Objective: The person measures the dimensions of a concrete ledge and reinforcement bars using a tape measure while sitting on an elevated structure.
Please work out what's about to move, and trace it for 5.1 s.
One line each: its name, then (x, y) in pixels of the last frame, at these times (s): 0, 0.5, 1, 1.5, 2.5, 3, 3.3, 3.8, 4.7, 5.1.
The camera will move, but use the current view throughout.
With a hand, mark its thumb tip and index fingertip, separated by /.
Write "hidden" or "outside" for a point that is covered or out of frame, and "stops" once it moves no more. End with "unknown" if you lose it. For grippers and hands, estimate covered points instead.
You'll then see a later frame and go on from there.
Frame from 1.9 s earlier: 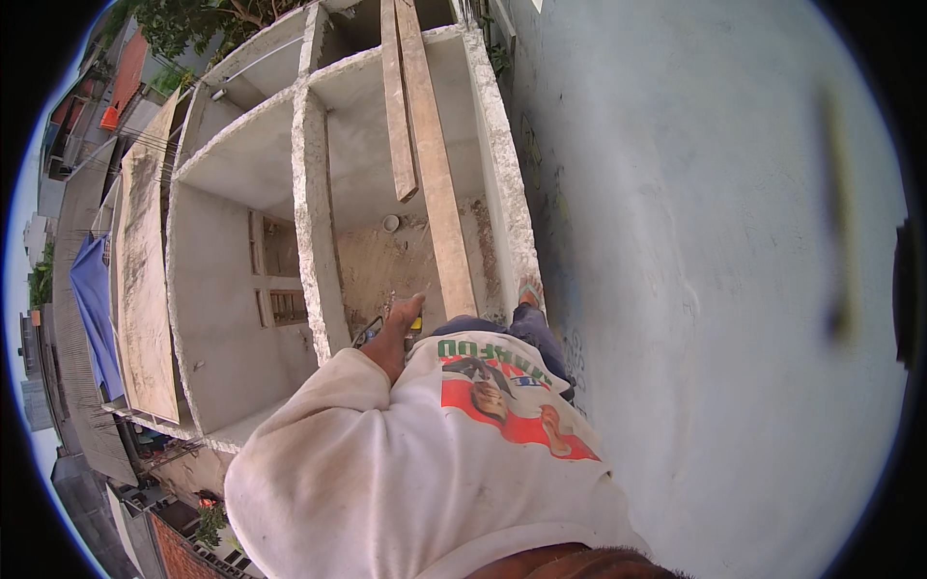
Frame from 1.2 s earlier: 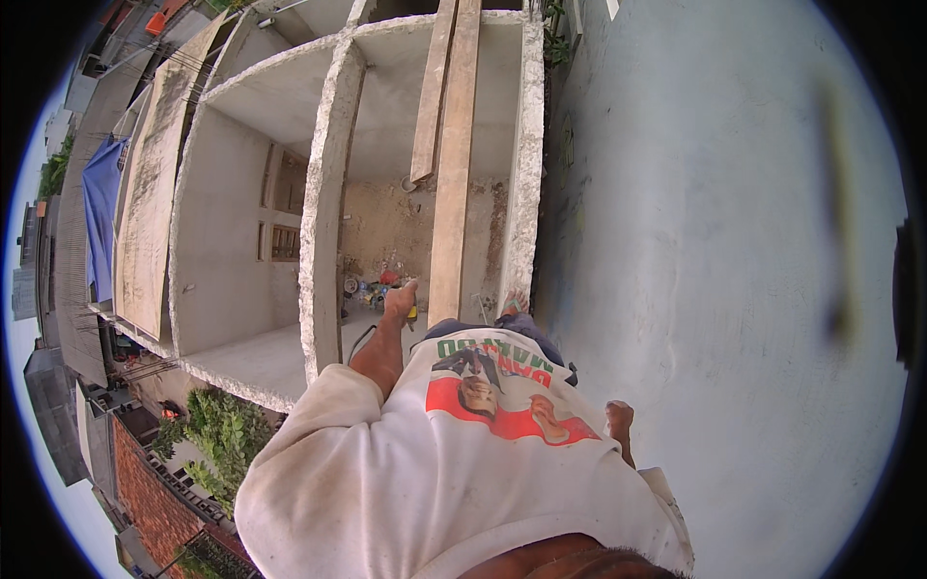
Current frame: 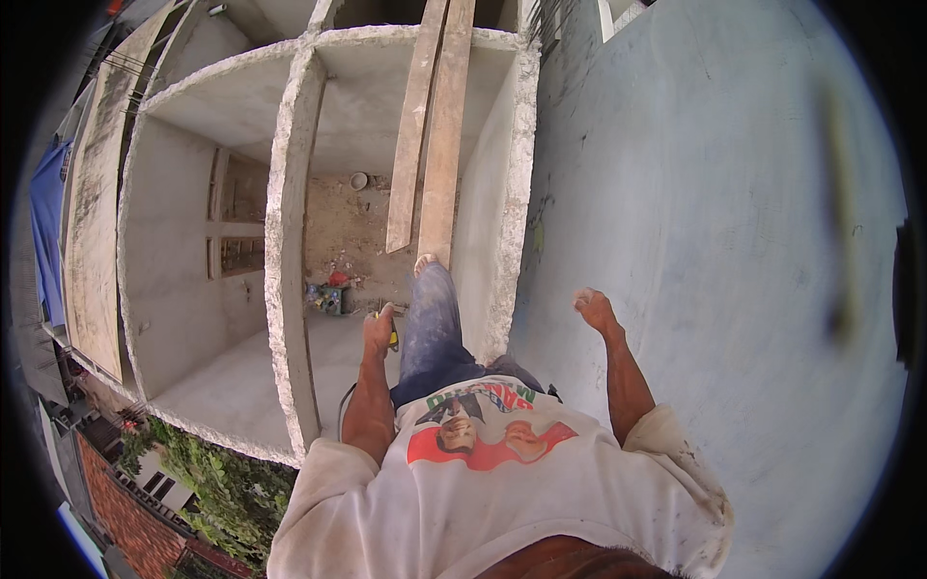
yellow and black tape measure: (392, 337) (359, 294) (397, 272) (428, 202) (406, 49) (404, 28) (390, 17) outside outside outside
left hand: (390, 305)/(391, 317) (360, 260)/(357, 275) (399, 236)/(394, 256) (421, 167)/(418, 186) (410, 29)/(394, 47) (412, 9)/(404, 27) outside/(386, 18) outside outside outside
right hand: (577, 303)/(576, 295) (569, 320)/(568, 315) (603, 266)/(599, 265) (616, 62)/(616, 61) outside/(630, 2) (629, 1)/(632, 5) outside/(629, 6) (626, 7)/(632, 13) (617, 30)/(618, 48) outside

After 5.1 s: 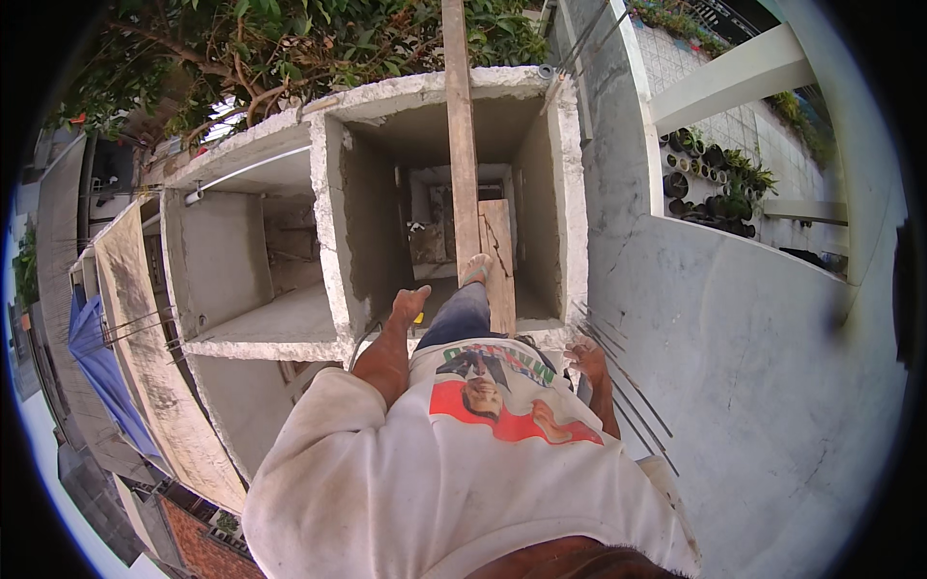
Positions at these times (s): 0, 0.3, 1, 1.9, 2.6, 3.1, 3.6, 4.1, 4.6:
yellow and black tape measure: (419, 317) (415, 291) (385, 255) (369, 172) (357, 95) (397, 43) (407, 38) (443, 42) (462, 54)
left hand: (428, 288)/(416, 297) (426, 259)/(407, 264) (390, 221)/(386, 238) (375, 137)/(364, 154) (376, 88)/(359, 94) (411, 43)/(393, 47) (427, 30)/(413, 38) (454, 43)/(443, 48) (459, 58)/(468, 47)
right hand: (572, 345)/(574, 337) (593, 297)/(595, 289) (557, 300)/(558, 293) (602, 93)/(613, 97) (608, 27)/(630, 42) (608, 30)/(623, 37) (612, 33)/(623, 35) (625, 34)/(627, 40) (642, 54)/(647, 51)

